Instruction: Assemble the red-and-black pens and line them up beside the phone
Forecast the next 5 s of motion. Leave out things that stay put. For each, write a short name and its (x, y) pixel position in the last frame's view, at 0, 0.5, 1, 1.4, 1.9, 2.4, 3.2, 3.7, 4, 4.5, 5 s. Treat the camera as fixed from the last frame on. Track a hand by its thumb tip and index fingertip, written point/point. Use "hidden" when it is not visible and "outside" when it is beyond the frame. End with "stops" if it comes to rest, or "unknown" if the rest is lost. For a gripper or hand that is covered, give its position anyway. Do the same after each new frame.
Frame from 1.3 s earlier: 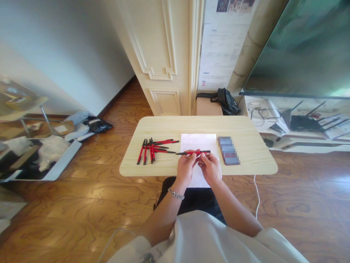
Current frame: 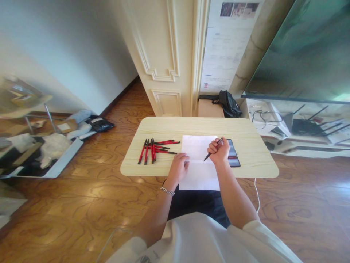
red-and-black pen: (213, 150) (214, 147) (201, 142) (196, 142) (193, 143) (193, 143) (193, 143) (199, 140) (210, 137) (215, 142) (221, 136)
left hand: (188, 162)/(191, 158) (189, 156)/(191, 150) (190, 159)/(189, 149) (190, 158)/(189, 149) (190, 158)/(189, 148) (190, 158)/(188, 149) (190, 158)/(188, 149) (190, 158)/(188, 149) (188, 155)/(188, 147) (185, 155)/(187, 150) (184, 156)/(186, 153)
right hand: (223, 136)/(218, 142) (222, 131)/(215, 139) (199, 138)/(199, 141) (190, 141)/(191, 142) (189, 142)/(188, 144) (190, 142)/(189, 143) (190, 142)/(188, 143) (195, 136)/(193, 140) (207, 132)/(206, 130) (228, 131)/(218, 141) (228, 129)/(226, 129)

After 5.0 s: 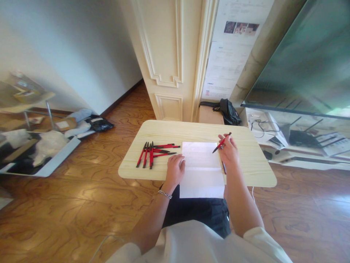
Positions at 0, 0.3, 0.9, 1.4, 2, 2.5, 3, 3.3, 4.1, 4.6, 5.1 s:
red-and-black pen: (221, 142) (228, 136) (219, 134) (218, 137) stops
red-and-black pen (red barrel): (151, 155) (151, 155) (151, 155) (151, 155) (151, 155) (151, 155) (151, 155) (151, 155) (150, 155) (194, 159) (194, 158)
left hand: (184, 161)/(186, 158) (183, 161)/(184, 156) (181, 161)/(182, 158) (176, 159)/(176, 157) (173, 159)/(172, 158) (172, 160)/(172, 159) (168, 162)/(169, 160) (156, 162)/(155, 161) (155, 160)/(153, 164) (195, 166)/(192, 172) (196, 167)/(190, 171)
right hand: (228, 136)/(226, 136) (233, 136)/(236, 137) (221, 137)/(223, 138) (218, 140)/(221, 142) (218, 140)/(220, 142) (218, 139)/(220, 142) (183, 148)/(183, 148) (170, 153)/(170, 154) (194, 158)/(193, 158) (208, 162)/(206, 163) (204, 165)/(202, 163)

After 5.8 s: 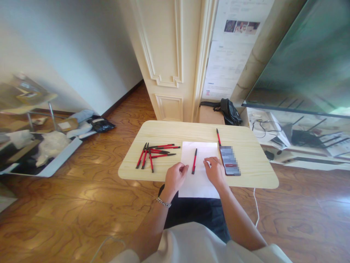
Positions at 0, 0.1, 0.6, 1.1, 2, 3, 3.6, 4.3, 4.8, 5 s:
red-and-black pen (red barrel): (195, 161) (195, 161) (194, 162) (193, 166) (194, 174) (194, 175) (194, 175) (194, 176) (193, 179) (189, 180)
black pen grip tip: (196, 152) (196, 152) (196, 152) (194, 153) (195, 159) (195, 159) (195, 158) (196, 160) (201, 148) (196, 153)
left hand: (188, 166)/(186, 171) (186, 166)/(184, 170) (183, 166)/(183, 168) (196, 162)/(197, 164) (196, 165)/(199, 165) (196, 166)/(199, 166) (196, 167)/(198, 164) (197, 167)/(198, 164) (196, 169)/(198, 167) (192, 170)/(193, 168)
right hand: (206, 161)/(204, 160) (203, 159)/(201, 159) (193, 153)/(199, 155) (195, 155)/(192, 157) (196, 154)/(195, 156) (197, 155)/(195, 155) (197, 155)/(193, 156) (197, 156)/(194, 154) (202, 145)/(200, 145) (195, 148)/(196, 148)

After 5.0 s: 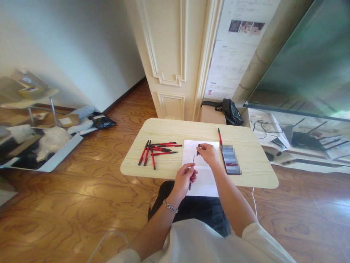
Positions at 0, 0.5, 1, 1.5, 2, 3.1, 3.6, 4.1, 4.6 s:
thin pen ink refill: (194, 159) (191, 158) (196, 160) (193, 161) (197, 161) (201, 156) stops
right hand: (197, 147)/(198, 147) (193, 152)/(194, 154) (199, 151)/(197, 154) (197, 154)/(199, 157) (199, 157)/(198, 160) (199, 162)/(196, 165) (200, 162)/(196, 166) (205, 156)/(203, 155) (207, 154)/(204, 153)

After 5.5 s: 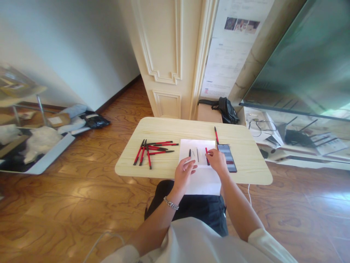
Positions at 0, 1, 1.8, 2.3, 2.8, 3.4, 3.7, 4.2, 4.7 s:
red-and-black pen (red barrel): (207, 156) (207, 156) (207, 156) (201, 156) (191, 162) (191, 163) stops
left hand: (194, 163)/(192, 159) (179, 162)/(180, 168) (178, 162)/(179, 163) (195, 163)/(195, 159) (196, 164)/(195, 162) (194, 165)/(194, 163) (196, 166)/(196, 163) stops
right hand: (208, 154)/(208, 152) (212, 162)/(211, 169) (205, 151)/(208, 153) (203, 151)/(202, 154) (203, 153)/(201, 155) (202, 153)/(202, 154) (202, 151)/(199, 150) (199, 157)/(196, 156) (201, 153)/(199, 152)

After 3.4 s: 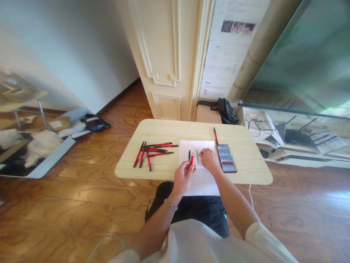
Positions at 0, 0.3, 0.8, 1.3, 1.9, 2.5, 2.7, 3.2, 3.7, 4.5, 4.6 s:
thin pen ink refill: (197, 156) (197, 156) (197, 156) (197, 156) (198, 152) (199, 151) (197, 154) (196, 159) (190, 156) (195, 155) (195, 155)
small metal pen spring: hidden hidden hidden hidden hidden hidden hidden hidden (194, 154) (197, 148) (197, 148)
right hand: (202, 154)/(201, 155) (202, 152)/(199, 151) (198, 158)/(195, 157) (200, 154)/(198, 153) (200, 151)/(200, 152) (201, 148)/(199, 146) (197, 154)/(196, 153) (196, 160)/(195, 160) (194, 153)/(195, 154) (200, 144)/(198, 142) (199, 145)/(197, 143)

